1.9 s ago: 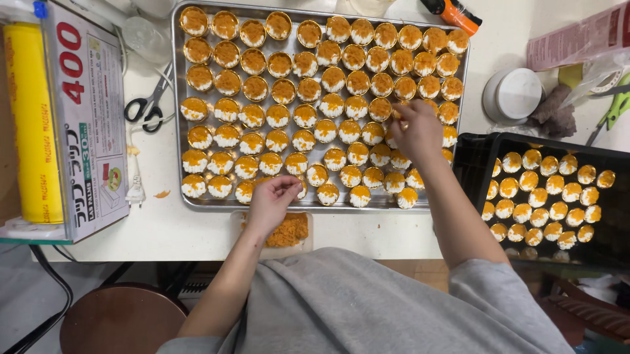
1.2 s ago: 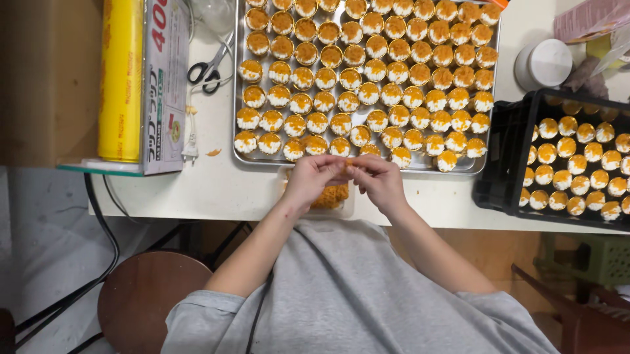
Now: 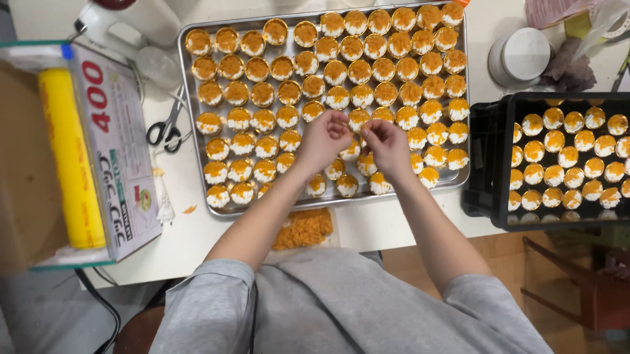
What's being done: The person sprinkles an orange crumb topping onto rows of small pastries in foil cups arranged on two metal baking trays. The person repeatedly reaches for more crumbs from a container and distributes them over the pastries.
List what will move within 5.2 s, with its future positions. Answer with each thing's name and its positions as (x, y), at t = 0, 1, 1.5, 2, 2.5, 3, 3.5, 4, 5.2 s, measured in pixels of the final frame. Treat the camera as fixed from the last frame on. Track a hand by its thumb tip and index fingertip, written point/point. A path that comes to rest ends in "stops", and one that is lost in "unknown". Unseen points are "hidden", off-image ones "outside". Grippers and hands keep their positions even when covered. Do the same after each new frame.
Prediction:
pinch of orange crumb topping: (362, 131) (361, 91) hidden hidden hidden hidden hidden hidden hidden
pinch of orange crumb topping: hidden hidden hidden hidden (294, 240) (303, 243) (318, 230) (355, 179) (360, 106)
left hand: (350, 135)/(347, 123) (355, 93)/(363, 81) (297, 158)/(296, 148) (258, 224)/(258, 218) (294, 248)/(294, 236) (300, 254)/(299, 239) (299, 250)/(297, 246) (351, 189)/(352, 181) (358, 107)/(357, 108)
right hand: (362, 131)/(362, 132) (369, 95)/(366, 90) (358, 159)/(356, 150) (295, 245)/(298, 236) (300, 243)/(299, 243) (307, 241)/(306, 243) (319, 229)/(317, 231) (360, 187)/(356, 185) (363, 109)/(362, 105)

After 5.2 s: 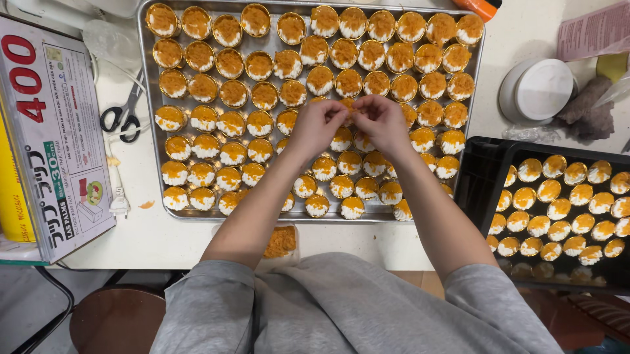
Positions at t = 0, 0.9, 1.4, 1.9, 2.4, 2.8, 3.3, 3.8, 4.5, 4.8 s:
pinch of orange crumb topping: (350, 110) (353, 110) (355, 111) (362, 116) (358, 118) (358, 118) (359, 117) (358, 117) (354, 114) (352, 111)
left hand: (347, 113)/(346, 112) (352, 123)/(347, 122) (352, 121)/(349, 119) (349, 121)/(346, 120) (357, 126)/(353, 124) (355, 126)/(351, 125) (357, 127)/(354, 123) (354, 128)/(350, 127) (347, 118)/(348, 115) (346, 120)/(342, 115)
right hand: (354, 114)/(354, 108) (357, 117)/(359, 106) (359, 117)/(360, 105) (365, 118)/(370, 106) (360, 127)/(365, 111) (362, 123)/(363, 107) (362, 125)/(363, 106) (363, 126)/(362, 106) (363, 115)/(366, 100) (363, 114)/(366, 102)

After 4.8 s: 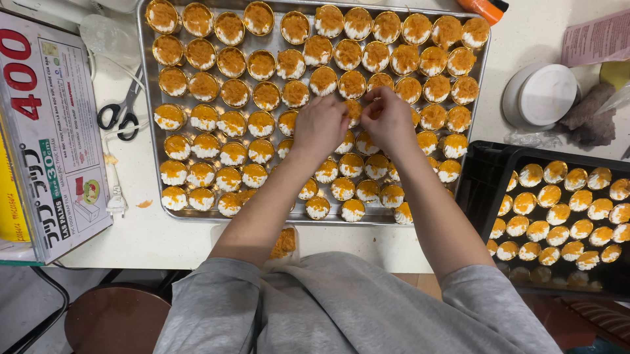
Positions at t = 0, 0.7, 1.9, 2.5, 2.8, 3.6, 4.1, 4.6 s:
left hand: (348, 120)/(344, 115) (340, 124)/(346, 111) (333, 119)/(341, 102) (283, 207)/(275, 208) (225, 231)/(222, 228) (216, 250)/(217, 236) (252, 255)/(253, 247) (246, 253)/(249, 245)
right hand: (365, 114)/(368, 102) (365, 123)/(360, 117) (371, 122)/(367, 110) (355, 202)/(354, 193) (309, 246)/(308, 236) (258, 248)/(262, 243) (256, 261)/(256, 254) (254, 253)/(252, 246)

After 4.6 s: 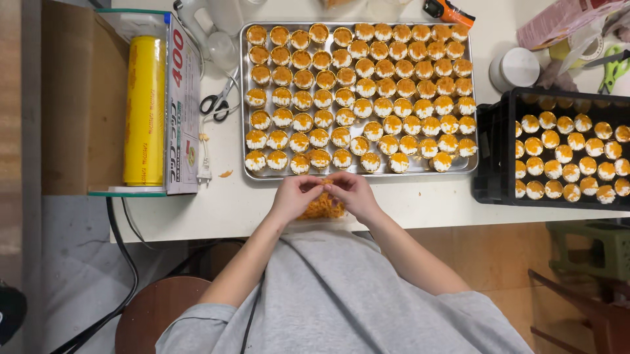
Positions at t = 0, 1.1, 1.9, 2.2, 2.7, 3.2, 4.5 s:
pinch of orange crumb topping: (326, 183) (337, 176) (372, 94) (366, 91) (349, 159) (361, 159) (368, 81)
left hand: (321, 188)/(322, 185) (329, 173)/(334, 177) (367, 93)/(368, 94) (361, 93)/(362, 93) (326, 169)/(328, 167) (342, 176)/(343, 172) (359, 81)/(362, 80)
right hand: (329, 186)/(326, 185) (342, 176)/(338, 175) (374, 95)/(369, 96) (371, 90)/(368, 92) (352, 157)/(348, 160) (365, 157)/(361, 158) (371, 85)/(369, 82)

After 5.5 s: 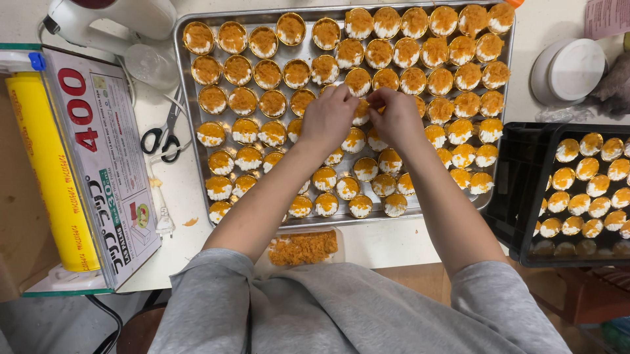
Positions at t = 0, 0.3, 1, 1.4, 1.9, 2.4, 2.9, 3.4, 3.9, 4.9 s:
pinch of orange crumb topping: (362, 106) (364, 105) (361, 105) (363, 107) (359, 108) (358, 108) (356, 109) (357, 110) (358, 109) (351, 126)
left hand: (350, 110)/(354, 106) (353, 110)/(352, 108) (354, 113)/(351, 111) (354, 116)/(350, 111) (346, 119)/(350, 114) (343, 125)/(350, 112) (343, 126)/(349, 114) (344, 128)/(353, 107) (342, 132)/(354, 119) (299, 180)/(308, 168)
right hand: (371, 110)/(371, 101) (369, 110)/(368, 101) (366, 113)/(368, 110) (372, 109)/(374, 105) (370, 110)/(368, 105) (369, 112)/(368, 103) (367, 120)/(365, 115) (372, 125)/(368, 115) (370, 127)/(365, 116) (361, 195)/(362, 188)

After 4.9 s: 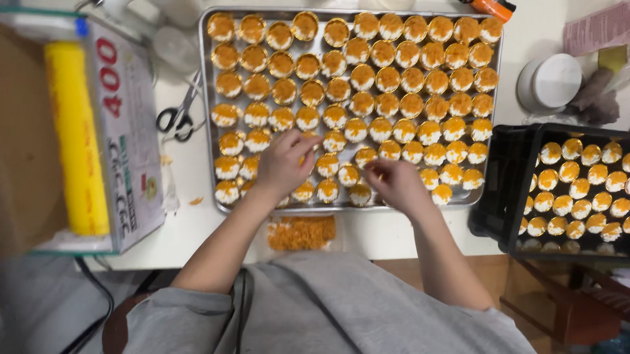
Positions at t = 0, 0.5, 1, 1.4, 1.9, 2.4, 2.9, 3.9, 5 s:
pinch of orange crumb topping: hidden hidden (310, 234) (316, 234) (315, 232) (313, 233) (326, 197) (337, 111) (336, 114)
left hand: (311, 152)/(319, 142) (259, 225)/(256, 211) (276, 235)/(277, 223) (312, 238)/(314, 228) (307, 239)/(309, 230) (308, 243)/(309, 222) (322, 203)/(325, 197) (331, 113)/(329, 114) (327, 127)/(334, 115)
right hand: (365, 174)/(366, 170) (321, 238)/(318, 232) (309, 240)/(312, 236) (318, 241)/(319, 240) (320, 233)/(318, 233) (317, 236)/(317, 238) (333, 204)/(329, 201) (344, 114)/(343, 112) (346, 117)/(348, 111)

